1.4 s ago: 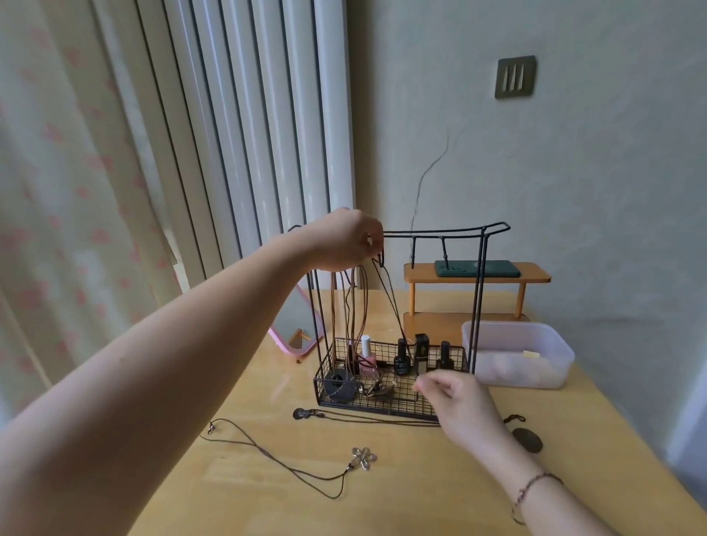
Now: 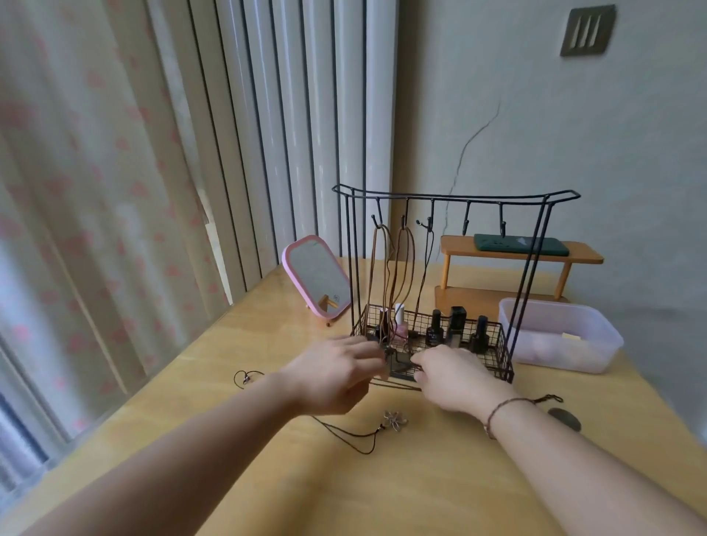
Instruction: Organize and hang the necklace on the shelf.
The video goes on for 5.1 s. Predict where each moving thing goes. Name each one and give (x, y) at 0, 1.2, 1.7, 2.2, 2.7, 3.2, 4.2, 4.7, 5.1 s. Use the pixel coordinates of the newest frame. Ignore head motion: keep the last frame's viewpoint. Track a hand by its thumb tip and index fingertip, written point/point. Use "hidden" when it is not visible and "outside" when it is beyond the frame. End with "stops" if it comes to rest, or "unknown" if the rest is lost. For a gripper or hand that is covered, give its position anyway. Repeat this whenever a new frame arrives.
black cord necklace with silver flower pendant: (337, 429) (456, 362) (497, 293) (487, 308) (471, 339) (413, 328) (456, 302) (454, 296) (454, 296)
brown cord necklace with small dark pendant: (407, 387) (407, 387) (407, 387) (407, 387) (407, 387) (407, 387) (407, 387) (423, 410) (481, 408)
left hand: (366, 377)/(382, 375) (359, 311)/(365, 320) (474, 195)/(479, 201) (468, 208)/(475, 215) (463, 208)/(469, 213) (427, 318)/(403, 318) (472, 378)/(473, 354) (508, 408)/(510, 416) (449, 404)/(447, 420)
right hand: (419, 370)/(416, 372) (536, 394)/(537, 416) (515, 366)/(517, 390) (505, 380)/(511, 406) (464, 417)/(478, 427) (440, 430)/(427, 419) (530, 411)/(530, 395) (550, 393)/(541, 412) (586, 392)/(585, 415)

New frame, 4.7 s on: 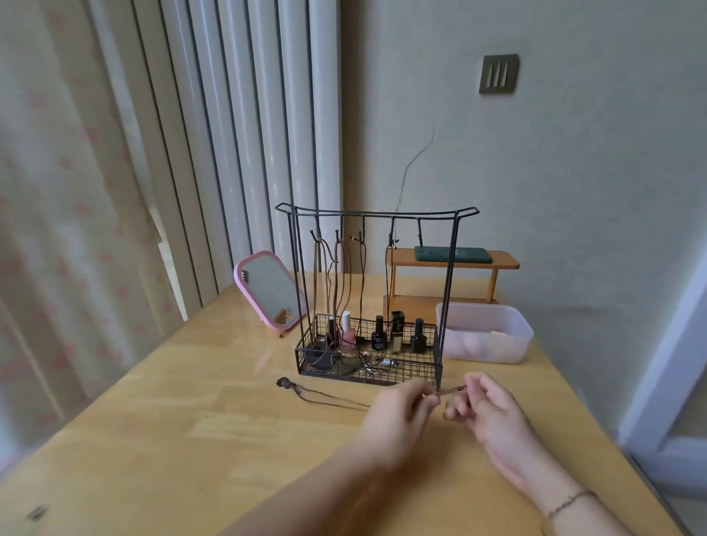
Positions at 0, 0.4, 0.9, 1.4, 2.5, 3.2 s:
brown cord necklace with small dark pendant: (362, 404) (410, 397) (406, 372) (418, 340) (424, 304) (413, 307)
left hand: (433, 395)/(435, 402) (382, 395)/(380, 409) (390, 376)/(388, 392) (405, 369)/(412, 390) (415, 333)/(413, 337) (395, 378)/(396, 349)
right hand: (466, 379)/(459, 396) (490, 374)/(493, 394) (465, 299)/(461, 311) (420, 222)/(413, 233) (407, 271)/(406, 302) (397, 339)/(402, 354)

